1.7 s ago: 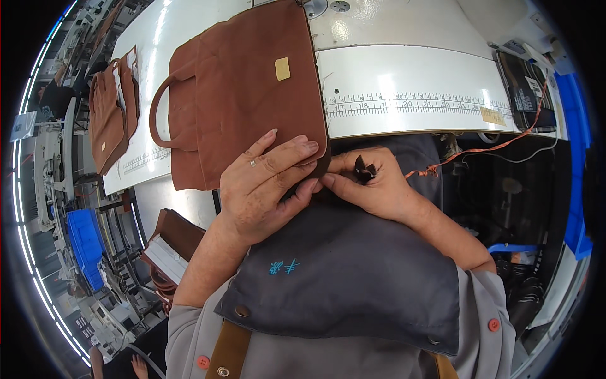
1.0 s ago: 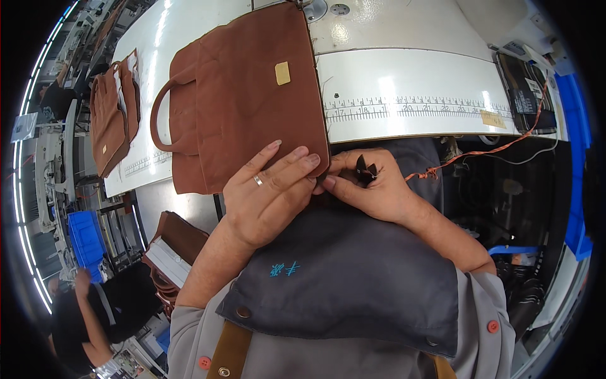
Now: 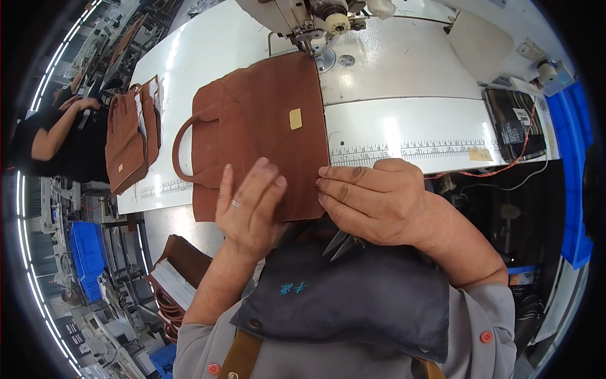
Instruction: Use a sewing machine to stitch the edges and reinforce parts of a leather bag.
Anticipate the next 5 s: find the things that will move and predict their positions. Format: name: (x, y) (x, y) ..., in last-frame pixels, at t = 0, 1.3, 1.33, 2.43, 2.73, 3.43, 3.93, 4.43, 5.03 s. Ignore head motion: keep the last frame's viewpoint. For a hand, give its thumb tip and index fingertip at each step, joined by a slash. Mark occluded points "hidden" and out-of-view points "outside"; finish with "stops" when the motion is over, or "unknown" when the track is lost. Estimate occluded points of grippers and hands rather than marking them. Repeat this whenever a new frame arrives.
brown bag with handles: (260, 140) (253, 97) (253, 96) (250, 66) (247, 58) (242, 53) (238, 58) (233, 71) (230, 78)
metal thread snips: (343, 243) (336, 160) (337, 158) (350, 112) (346, 101) (350, 94) (351, 94) (348, 92) (344, 93)
left hand: (278, 200)/(282, 185) (258, 152)/(274, 124) (258, 148)/(274, 120) (286, 109)/(317, 94) (286, 96)/(311, 83) (279, 79)/(311, 67) (284, 82)/(310, 65) (288, 91)/(309, 64) (290, 88)/(306, 57)
right hand: (337, 202)/(332, 198) (346, 146)/(341, 139) (348, 142)/(339, 133) (350, 109)/(335, 94) (349, 103)/(332, 83) (354, 104)/(330, 73) (353, 101)/(329, 72) (355, 98)/(323, 66) (350, 99)/(329, 71)

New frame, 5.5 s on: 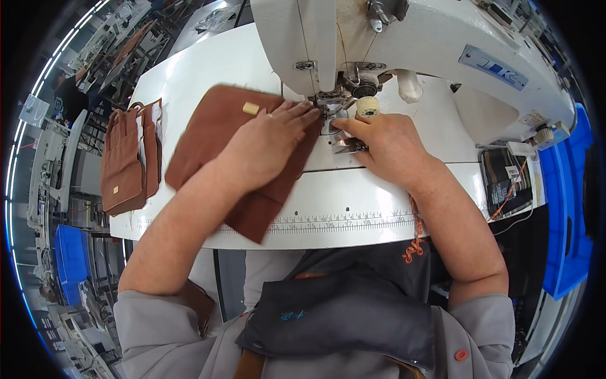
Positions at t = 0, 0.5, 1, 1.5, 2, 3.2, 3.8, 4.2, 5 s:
brown bag with handles: (241, 156) (261, 190) (262, 184) (266, 176) (267, 176) (259, 172) (259, 148) (260, 146) (260, 139)
metal thread snips: (351, 146) (353, 155) (362, 138) (347, 160) (339, 166) (339, 158) (338, 131) (355, 132) (358, 142)
left hand: (300, 136)/(314, 111) (311, 156)/(315, 114) (316, 155)/(316, 116) (327, 189)/(323, 169) (314, 189)/(309, 175) (320, 180)/(326, 159) (318, 149)/(321, 127) (319, 168)/(321, 136) (318, 152)/(322, 123)
right hand: (355, 150)/(338, 124) (357, 154)/(333, 132) (361, 145)/(358, 126) (353, 161)/(350, 154) (349, 165)/(349, 162) (350, 163)/(353, 160) (345, 137)/(349, 132) (353, 138)/(357, 125) (363, 145)/(352, 127)

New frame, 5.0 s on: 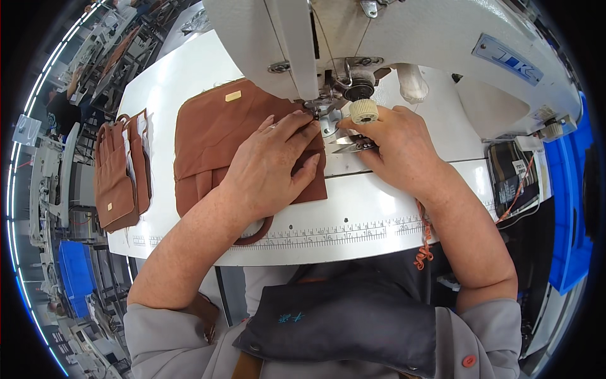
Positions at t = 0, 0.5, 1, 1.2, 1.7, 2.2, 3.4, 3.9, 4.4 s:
brown bag with handles: (248, 147) (250, 149) (252, 149) (253, 150) (254, 150) (253, 149) (248, 146) (244, 128) (244, 114)
metal thread snips: (355, 143) (347, 144) (332, 153) (332, 153) (331, 153) (332, 150) (336, 149) (344, 130) (347, 127)
left hand: (312, 157)/(314, 124) (303, 155)/(308, 148) (305, 155)/(308, 149) (306, 152)/(308, 147) (306, 153)/(307, 150) (303, 159)/(312, 149) (307, 185)/(315, 148) (307, 150)/(312, 123) (300, 129)/(305, 111)
right hand: (361, 145)/(347, 127) (351, 150)/(349, 139) (343, 160)/(347, 149) (343, 160)/(347, 151) (343, 160)/(346, 149) (342, 156)/(346, 146) (342, 157)/(346, 144) (343, 140)/(351, 125) (348, 136)/(359, 123)

